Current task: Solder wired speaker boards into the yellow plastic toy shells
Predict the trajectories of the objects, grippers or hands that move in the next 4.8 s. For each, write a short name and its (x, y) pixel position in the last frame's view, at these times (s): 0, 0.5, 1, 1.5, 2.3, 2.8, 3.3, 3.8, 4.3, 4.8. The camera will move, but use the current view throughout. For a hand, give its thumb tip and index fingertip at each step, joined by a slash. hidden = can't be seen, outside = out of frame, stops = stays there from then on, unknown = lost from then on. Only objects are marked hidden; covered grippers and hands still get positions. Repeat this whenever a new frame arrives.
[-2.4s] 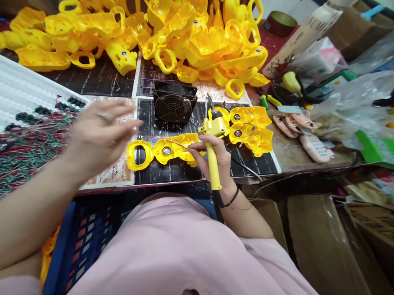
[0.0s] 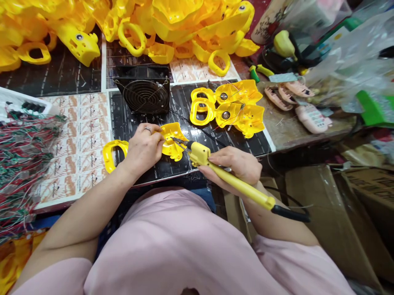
yellow soldering gun: (220, 172) (211, 172) (222, 170) (231, 168) (228, 169) (217, 173) (208, 172) (218, 170) (224, 169) (227, 172)
right hand: (198, 167)/(206, 165) (192, 167)/(201, 170) (201, 163)/(206, 152) (210, 159)/(225, 137) (207, 162)/(217, 141) (197, 167)/(204, 160) (190, 167)/(201, 170) (197, 163)/(206, 162) (204, 161)/(219, 139) (205, 164)/(215, 152)

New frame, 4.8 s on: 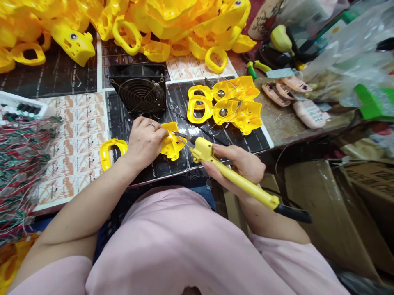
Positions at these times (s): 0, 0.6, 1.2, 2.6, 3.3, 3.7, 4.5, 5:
yellow soldering gun: (224, 169) (213, 171) (227, 166) (230, 115) (227, 119) (207, 136) (207, 139) (189, 140)
yellow plastic toy shell: (153, 146) (152, 146) (153, 144) (241, 91) stops
yellow plastic toy shell: hidden hidden hidden (19, 20) outside (149, 154) (146, 151) (146, 151)
left hand: (164, 134)/(165, 138) (164, 135)/(165, 138) (163, 135)/(164, 138) (45, 29)/outside outside (165, 171)/(172, 165) outside unknown
right hand: (202, 161)/(211, 150) (193, 165)/(203, 167) (200, 170)/(219, 136) (207, 119)/(213, 113) (207, 125)/(213, 117) (184, 149)/(193, 138) (186, 149)/(193, 139) (166, 152)/(172, 139)

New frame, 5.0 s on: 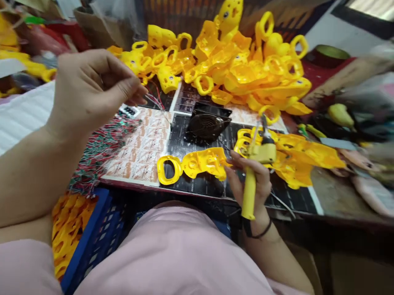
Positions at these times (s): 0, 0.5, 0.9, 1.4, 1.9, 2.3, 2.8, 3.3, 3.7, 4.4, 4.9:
yellow soldering gun: (254, 168) (256, 156) (269, 169) (286, 173) (314, 177) (269, 169) (303, 181) (313, 209) (269, 196) (284, 197) (282, 195)
small circuit board with wires: (155, 102) (229, 155) (232, 155) (244, 160) (256, 178) (235, 182) (215, 148) (210, 154) stops
right hand: (224, 170)/(239, 162) (227, 159)/(240, 152) (235, 167)/(257, 161) (248, 167)/(274, 164) (265, 166)/(305, 166) (241, 163)/(261, 155) (265, 174)/(281, 174) (288, 197)/(304, 177) (246, 186)/(257, 182) (253, 183)/(266, 187) (255, 182)/(278, 168)

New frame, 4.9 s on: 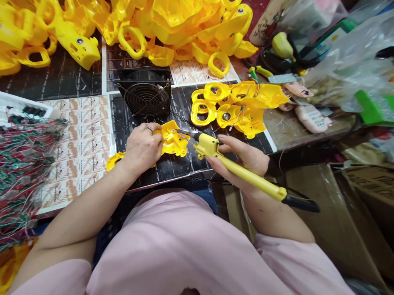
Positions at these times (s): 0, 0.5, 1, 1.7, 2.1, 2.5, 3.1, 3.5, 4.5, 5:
yellow soldering gun: (229, 164) (231, 165) (218, 168) (217, 168) (235, 163) (191, 154) (286, 125) (249, 130) (220, 128) (199, 148)
yellow plastic toy shell: (154, 147) (154, 149) (154, 148) (155, 148) (155, 149) (151, 147) (240, 112) (236, 122) stops
yellow plastic toy shell: (74, 43) (74, 43) (74, 43) (74, 43) (74, 43) (74, 43) (74, 43) (69, 47) (118, 116) (148, 157)
left hand: (161, 139)/(160, 143) (165, 135)/(165, 136) (165, 133)/(166, 136) (165, 133)/(166, 137) (165, 133)/(166, 137) (166, 133)/(166, 134) (97, 112)/(100, 111) (87, 75)/(61, 58) unknown
right hand: (207, 157)/(218, 137) (209, 158)/(219, 142) (197, 162)/(207, 164) (197, 161)/(206, 164) (212, 167)/(237, 138) (175, 159)/(179, 150) (258, 128)/(268, 118) (221, 129)/(236, 117) (202, 133)/(204, 127) (179, 164)/(185, 148)

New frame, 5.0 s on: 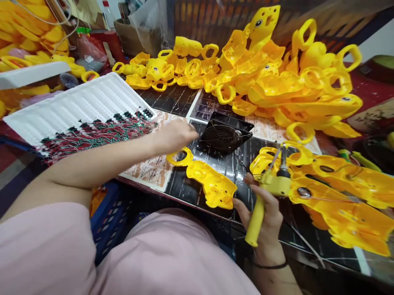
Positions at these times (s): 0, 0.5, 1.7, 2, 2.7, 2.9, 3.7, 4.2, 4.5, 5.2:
yellow soldering gun: (263, 197) (240, 197) (261, 188) (245, 183) (253, 189) (257, 188) (256, 195) (272, 185) (270, 186) (285, 252)
yellow plastic toy shell: (204, 175) (202, 176) (199, 168) stops
small circuit board with wires: hidden (153, 120) (183, 110) (220, 161) (224, 165) (224, 166) (237, 176) (234, 179) (235, 177) (223, 173)
left hand: (185, 139)/(190, 141) (156, 122)/(154, 121) (193, 101)/(178, 104) (229, 164)/(216, 167) (210, 156)/(212, 154) (213, 160)/(213, 163) (243, 178)/(231, 173) (235, 181)/(226, 179) (239, 180)/(227, 176) (219, 172)/(215, 173)
right hand: (230, 198)/(247, 189) (213, 198)/(223, 187) (225, 187)/(242, 179) (223, 181)/(225, 175) (232, 183)/(235, 179) (233, 182)/(238, 180) (229, 187)/(242, 184) (239, 180)/(255, 174) (240, 180)/(253, 175) (258, 227)/(279, 221)

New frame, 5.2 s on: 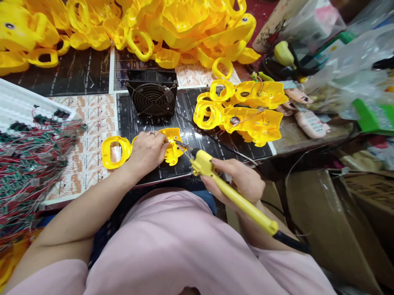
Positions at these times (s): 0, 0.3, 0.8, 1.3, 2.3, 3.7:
yellow soldering gun: (222, 184) (212, 179) (216, 181) (225, 176) (206, 174) (322, 119)
yellow plastic toy shell: (148, 149) (148, 149) (147, 149) (148, 149) (146, 149) (266, 96)
left hand: (166, 143)/(165, 145) (166, 142)/(165, 144) (166, 143)/(165, 144) (164, 141)/(164, 142) (162, 143)/(161, 148) (193, 124)/(191, 102)
right hand: (203, 175)/(210, 162) (194, 172)/(201, 175) (197, 170)/(209, 175) (204, 164)/(217, 146) (188, 168)/(198, 172) (274, 124)/(295, 114)

